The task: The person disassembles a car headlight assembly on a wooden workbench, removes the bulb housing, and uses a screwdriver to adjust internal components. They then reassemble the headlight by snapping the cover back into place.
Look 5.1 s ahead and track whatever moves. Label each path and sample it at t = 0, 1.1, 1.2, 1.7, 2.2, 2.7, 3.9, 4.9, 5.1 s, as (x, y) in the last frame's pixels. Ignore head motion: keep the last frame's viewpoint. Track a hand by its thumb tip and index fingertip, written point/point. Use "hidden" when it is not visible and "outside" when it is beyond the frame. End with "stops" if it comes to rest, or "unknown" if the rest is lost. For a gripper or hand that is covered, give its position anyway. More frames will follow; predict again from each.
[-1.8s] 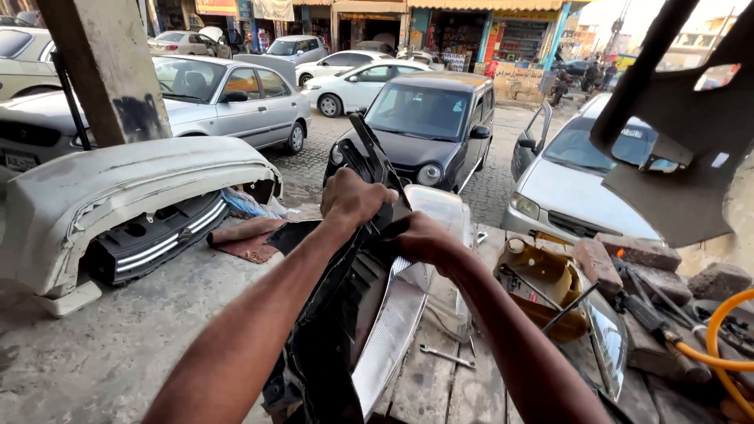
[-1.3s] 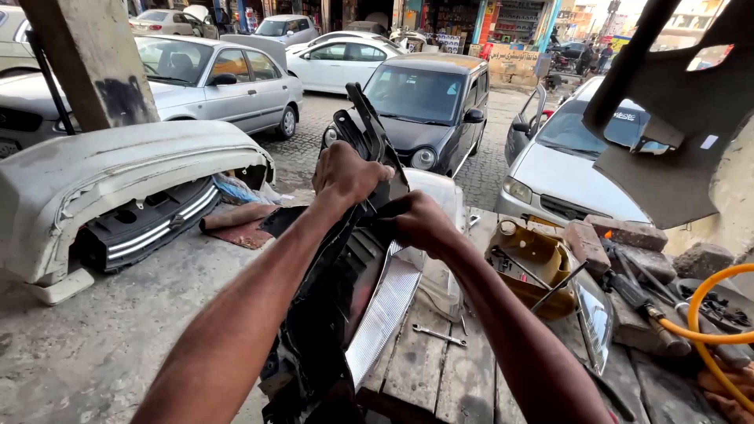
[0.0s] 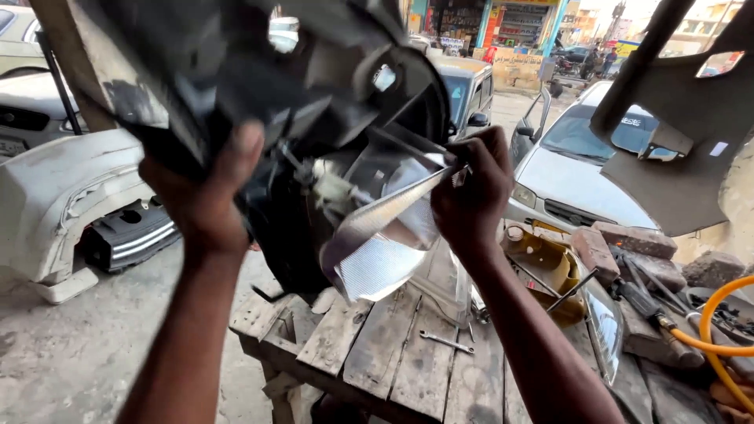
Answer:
black headlight housing with chrome reflector: (300, 135) (306, 269) (309, 267) (311, 269) (316, 269) (307, 262) (331, 294) (342, 334) (348, 330)
clear plastic headlight cover: (408, 221) (408, 221) (408, 221) (408, 221) (408, 221) (408, 221) (408, 221) (425, 239) (397, 220)
left hand: (253, 126)/(238, 145) (339, 196)/(303, 174) (348, 195)/(306, 186) (364, 215)/(308, 183) (371, 224)/(311, 191) (350, 245)/(293, 199) (347, 258)/(254, 228) (255, 353)/(199, 294) (272, 340)/(211, 291)
right hand: (458, 152)/(449, 158) (407, 256)/(384, 253) (408, 257)/(388, 254) (419, 264)/(397, 253) (410, 265)/(404, 262) (406, 289)/(430, 242) (513, 273)/(511, 266) (472, 293)/(458, 283) (459, 296)/(451, 288)

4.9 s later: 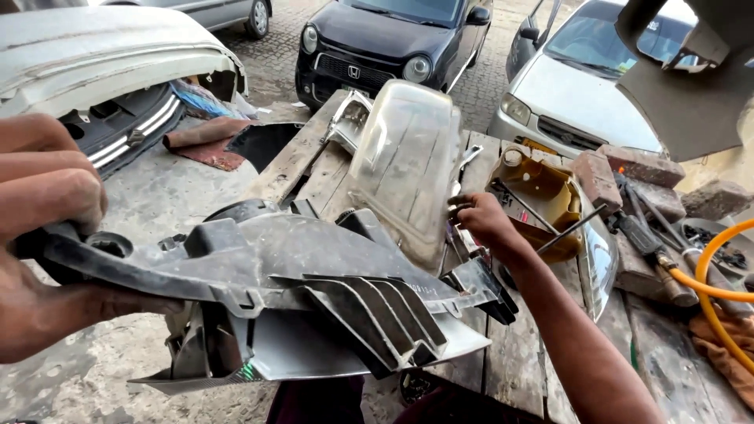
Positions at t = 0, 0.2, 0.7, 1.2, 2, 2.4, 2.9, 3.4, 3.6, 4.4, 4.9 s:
black headlight housing with chrome reflector: (295, 289) (298, 291) (240, 250) (216, 256) (220, 275) (224, 274) (231, 274) (239, 269) (235, 266) (240, 283) (220, 292)
blue-handled screwdriver: (454, 245) (447, 247) hidden hidden (412, 258) (403, 255) (405, 246) (405, 237) (404, 234) (398, 245) hidden
clear plastic headlight cover: (406, 165) (367, 139) stops
left hand: (167, 325)/(66, 249) (179, 316)/(70, 248) (263, 207)/(106, 179) (302, 178)/(157, 159) (364, 198)/(213, 184) (378, 199)/(231, 185) (391, 199)/(256, 180) (398, 199)/(264, 170) (395, 194)/(262, 169) (407, 192)/(280, 188) (404, 194)/(306, 165)
right hand: (459, 220)/(443, 208) (444, 223)/(436, 213) (451, 200)/(457, 207) (654, 131)/(627, 119) (392, 275)/(371, 229) (385, 276)/(364, 223) (395, 275)/(366, 229) (398, 270)/(387, 246) (399, 263)/(393, 248) (397, 267)/(382, 248) (420, 270)/(426, 288)

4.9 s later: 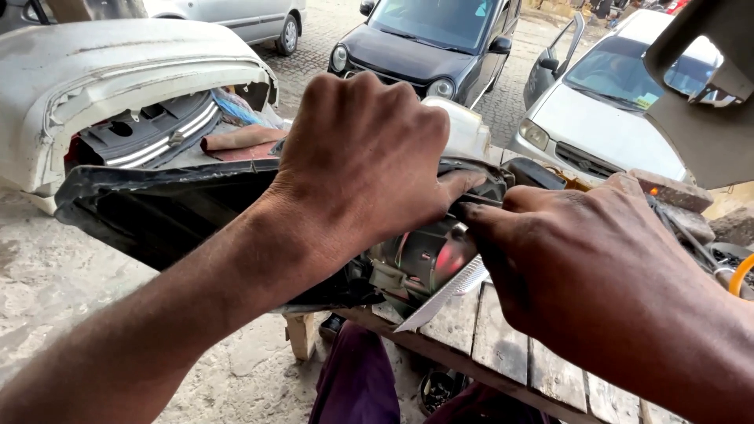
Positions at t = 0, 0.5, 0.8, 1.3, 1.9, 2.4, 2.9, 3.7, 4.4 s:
black headlight housing with chrome reflector: (324, 253) (322, 249) (322, 249) (321, 244) (322, 249) (319, 246) (339, 234) (351, 235) (345, 233)
blue-handled screwdriver: hidden hidden hidden hidden hidden hidden (493, 213) (458, 212) (460, 216)
left hand: (485, 181)/(404, 153) (484, 178)/(418, 145) (480, 177)/(402, 150) (479, 170)/(404, 144) (489, 177)/(425, 139) (464, 159)/(407, 158) (367, 203)/(356, 124) (445, 217)/(350, 122) (451, 215)/(353, 130)
right hand: (500, 242)/(501, 259) (505, 252)/(489, 254) (500, 269)/(478, 228) (499, 237)/(493, 234) (497, 246)/(489, 243) (497, 243)/(484, 238) (469, 223)/(451, 200) (458, 230)/(462, 223) (470, 233)/(462, 214)

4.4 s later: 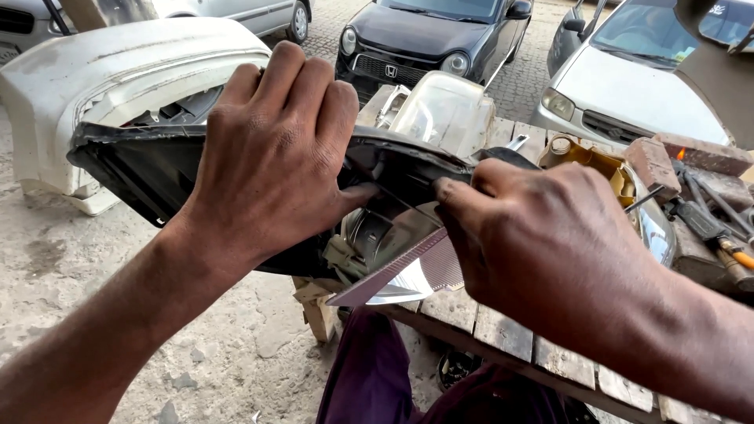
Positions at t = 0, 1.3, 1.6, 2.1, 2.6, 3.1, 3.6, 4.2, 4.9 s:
black headlight housing with chrome reflector: (324, 218) (327, 220) (331, 214) (342, 217) (334, 215) stops
blue-handled screwdriver: (445, 194) (453, 190) (462, 193) (475, 206) (459, 201) (454, 199) (462, 193) (468, 202) (484, 215)
left hand: (430, 194)/(325, 114) (419, 183)/(342, 111) (395, 168)/(360, 103) (351, 153)/(350, 115) (364, 154)/(349, 119) (411, 169)/(344, 118) (393, 158)/(345, 120) (356, 143)/(351, 134) (352, 140)/(360, 120)
right hand: (454, 211)/(449, 192) (456, 199)/(445, 188) (465, 201)/(471, 198) (477, 228)/(455, 194) (454, 208)/(463, 219) (460, 213)/(450, 195) (495, 208)/(453, 187) (495, 224)/(473, 212) (480, 225)/(465, 188)

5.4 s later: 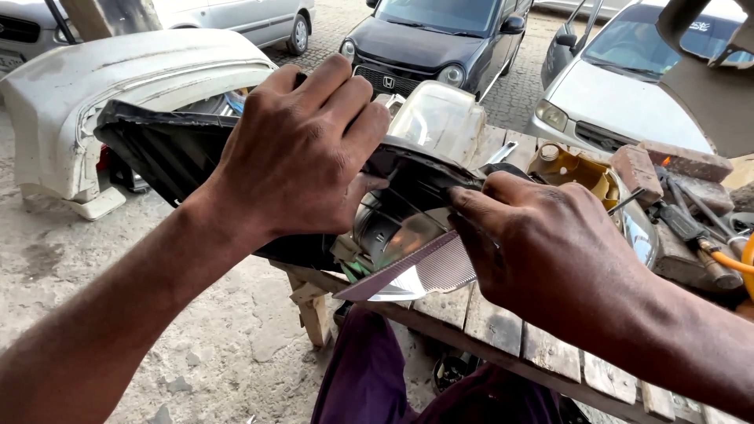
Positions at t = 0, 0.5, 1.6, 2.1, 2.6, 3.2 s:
black headlight housing with chrome reflector: (336, 212) (333, 213) (311, 196) (309, 194) (322, 185) (328, 179)
blue-handled screwdriver: (465, 212) (453, 200) (426, 196) (422, 185) (489, 224) (464, 201)
left hand: (357, 143)/(359, 128) (354, 147)/(356, 128) (395, 182)/(335, 137) (384, 146)/(328, 117) (369, 136)/(317, 108) (380, 131)/(325, 102)
right hand: (461, 220)/(449, 197) (461, 215)/(454, 199) (440, 208)/(427, 203) (437, 195)/(441, 200) (489, 236)/(474, 210) (475, 222)/(458, 191)

